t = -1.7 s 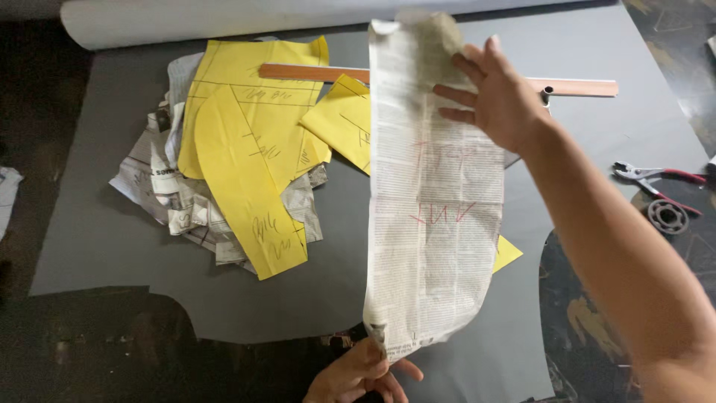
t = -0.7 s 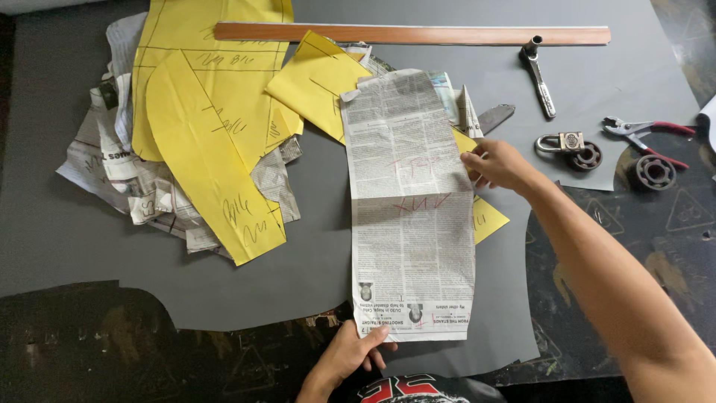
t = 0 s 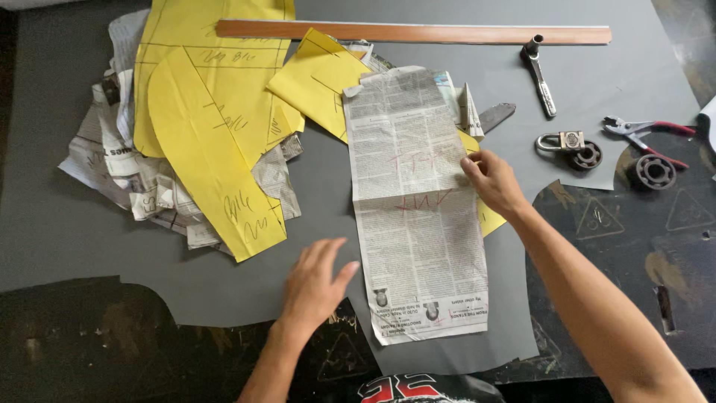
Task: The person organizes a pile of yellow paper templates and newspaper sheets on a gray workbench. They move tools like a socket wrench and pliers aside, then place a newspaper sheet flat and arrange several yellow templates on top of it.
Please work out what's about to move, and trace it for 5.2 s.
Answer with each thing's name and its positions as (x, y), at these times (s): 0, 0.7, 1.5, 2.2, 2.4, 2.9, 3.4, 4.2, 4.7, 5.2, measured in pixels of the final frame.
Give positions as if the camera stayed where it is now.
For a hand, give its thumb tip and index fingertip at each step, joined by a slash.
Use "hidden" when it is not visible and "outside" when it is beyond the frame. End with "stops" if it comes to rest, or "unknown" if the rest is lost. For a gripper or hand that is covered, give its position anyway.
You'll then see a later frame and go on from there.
long newspaper template with red writing: (416, 204) (418, 206) (418, 204) (421, 199) (421, 197) (421, 206) (402, 215) (381, 254) (429, 231) (490, 215)
wide rectangular yellow template: (322, 85) (322, 85) (322, 85) (322, 85) (322, 85) (322, 85) (326, 96) (286, 86) (273, 85) (273, 85)
folded colorful newspaper scraps: (451, 98) (451, 98) (451, 98) (451, 98) (451, 98) (451, 98) (447, 99) (355, 65) (355, 46) (355, 46)
left hand: (355, 267)/(341, 244) (383, 237)/(366, 202) (384, 237)/(366, 202) (388, 237)/(367, 202) (388, 238)/(367, 202) (384, 240)/(367, 207) (374, 240)/(361, 217) (366, 290)/(353, 264) (415, 263)/(403, 233) (410, 250)/(404, 222)
right hand: (464, 160)/(468, 160) (462, 189)/(479, 165) (462, 186)/(485, 164) (469, 182)/(492, 160) (470, 183)/(492, 162) (471, 181)/(487, 166) (478, 136)/(479, 138) (378, 100)/(386, 91) (411, 65)/(424, 33) (474, 272)/(491, 244)

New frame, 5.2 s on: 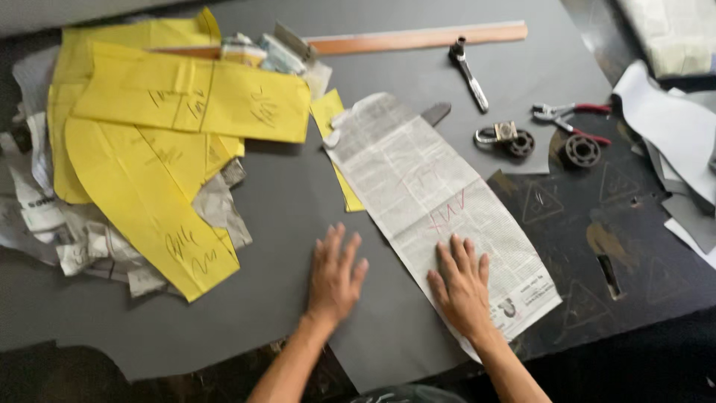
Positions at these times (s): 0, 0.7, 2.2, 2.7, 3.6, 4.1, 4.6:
long newspaper template with red writing: (439, 215) (397, 222) (389, 210) (384, 206) (391, 212) stops
narrow yellow paper strip: (338, 151) (312, 171) (258, 164) stops
flat dark pointed metal piece: (435, 114) (435, 114) (435, 114) (435, 114) (424, 119) (378, 113) (331, 109)
left hand: (365, 264)/(356, 235) (309, 186)/(301, 161) (358, 259)/(350, 224) (363, 257)/(346, 220) (366, 249)/(347, 213) stops
right hand: (431, 275)/(443, 244) (403, 294)/(409, 259) (479, 303)/(477, 279) (479, 290)/(481, 275) (439, 120)/(427, 95) (390, 123)/(391, 110) (341, 113)/(335, 94)

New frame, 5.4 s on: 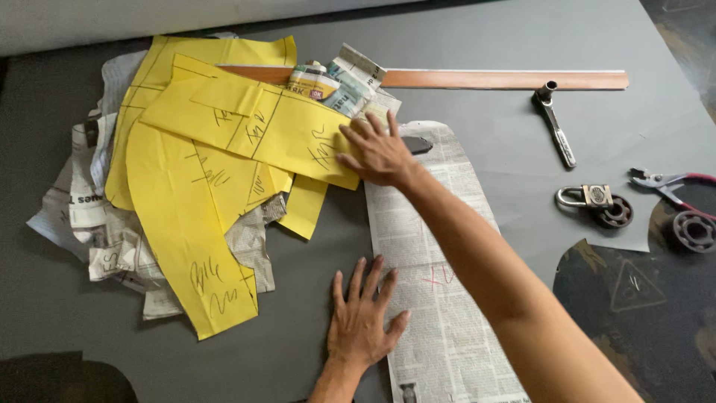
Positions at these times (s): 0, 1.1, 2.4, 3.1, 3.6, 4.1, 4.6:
long newspaper template with red writing: (436, 274) (436, 274) (459, 276) (468, 285) (455, 284) stops
wide rectangular yellow template: (255, 125) (222, 135) stops
long orange ruler: (431, 78) (465, 50) hidden hidden hidden (621, 87) (621, 87)
dark rusty ball bearing: (612, 212) (612, 212) (612, 212) (612, 212) (612, 212) (593, 209) (560, 253)
left hand: (408, 313)/(393, 269) (409, 317)/(393, 275) (423, 336)/(411, 290) outside outside outside outside
right hand: (337, 158)/(342, 125) (418, 75)/(438, 50) (553, 379)/(550, 350) outside (657, 280)/(678, 250) (584, 223)/(607, 187) (597, 295)/(603, 266)

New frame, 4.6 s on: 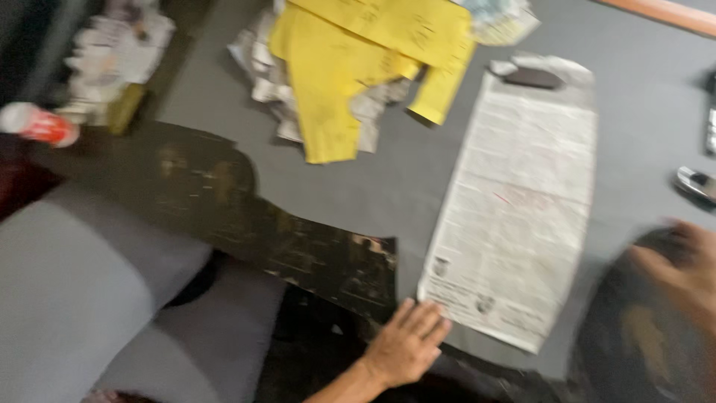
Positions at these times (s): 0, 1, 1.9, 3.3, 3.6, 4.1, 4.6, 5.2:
dark rusty ball bearing: (647, 221) (497, 264) (501, 271) (498, 274) (494, 280) stops
left hand: (438, 351)/(444, 319) (449, 310)/(447, 292) (442, 296)/(430, 280) (436, 290)/(422, 279) (438, 289)/(423, 277) (433, 292)/(419, 276) (430, 295)/(419, 277) (422, 302)/(409, 281)
right hand: (662, 259)/(687, 235) (491, 287)/(494, 241) (493, 296)/(503, 248) (493, 298)/(499, 253) (488, 303)/(496, 256) (503, 316)/(519, 264) outside outside

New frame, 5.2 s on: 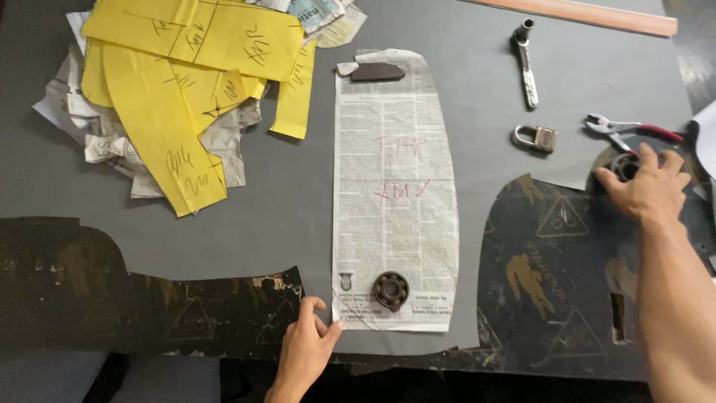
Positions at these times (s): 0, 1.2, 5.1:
narrow yellow paper strip: (295, 92) (295, 92) (289, 105)
flat dark pointed metal piece: (377, 73) (355, 36) hidden
silver-faced ball bearing: (624, 168) (610, 158) (610, 158)
socket wrench: (526, 65) (526, 65) (446, 138)
left hand: (338, 322)/(322, 306) (350, 67)/(348, 64) (325, 56)/(316, 63)
right hand: (599, 174)/(642, 148) (383, 68)/(383, 40) (438, 141)/(448, 138)

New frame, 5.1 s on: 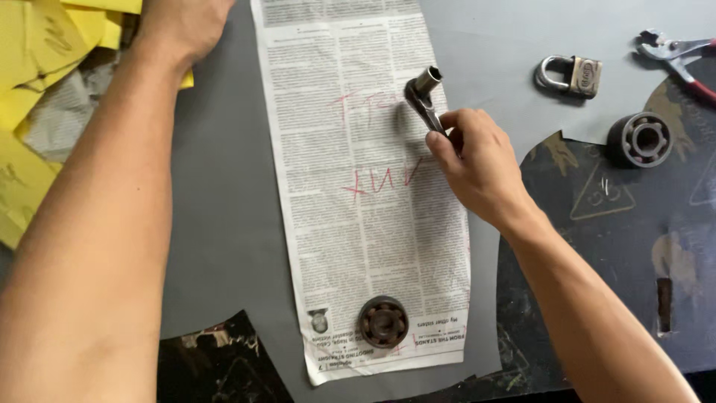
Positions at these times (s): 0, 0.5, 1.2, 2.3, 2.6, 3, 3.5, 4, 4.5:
narrow yellow paper strip: (186, 78) (167, 104) (196, 161) (213, 156) (237, 157) (400, 7) (546, 2) outside outside
socket wrench: (439, 125) (433, 155) (430, 146) stops
left hand: outside/(216, 1) outside outside/(89, 111) (246, 267)/(226, 239) (261, 273)/(252, 246) (263, 268)/(252, 242) stops
right hand: (431, 138)/(443, 128) (422, 145)/(445, 123) (247, 207)/(280, 169) (244, 204)/(259, 187) (237, 173)/(258, 171) outside (552, 31)/(552, 12) (609, 3)/(568, 14) outside

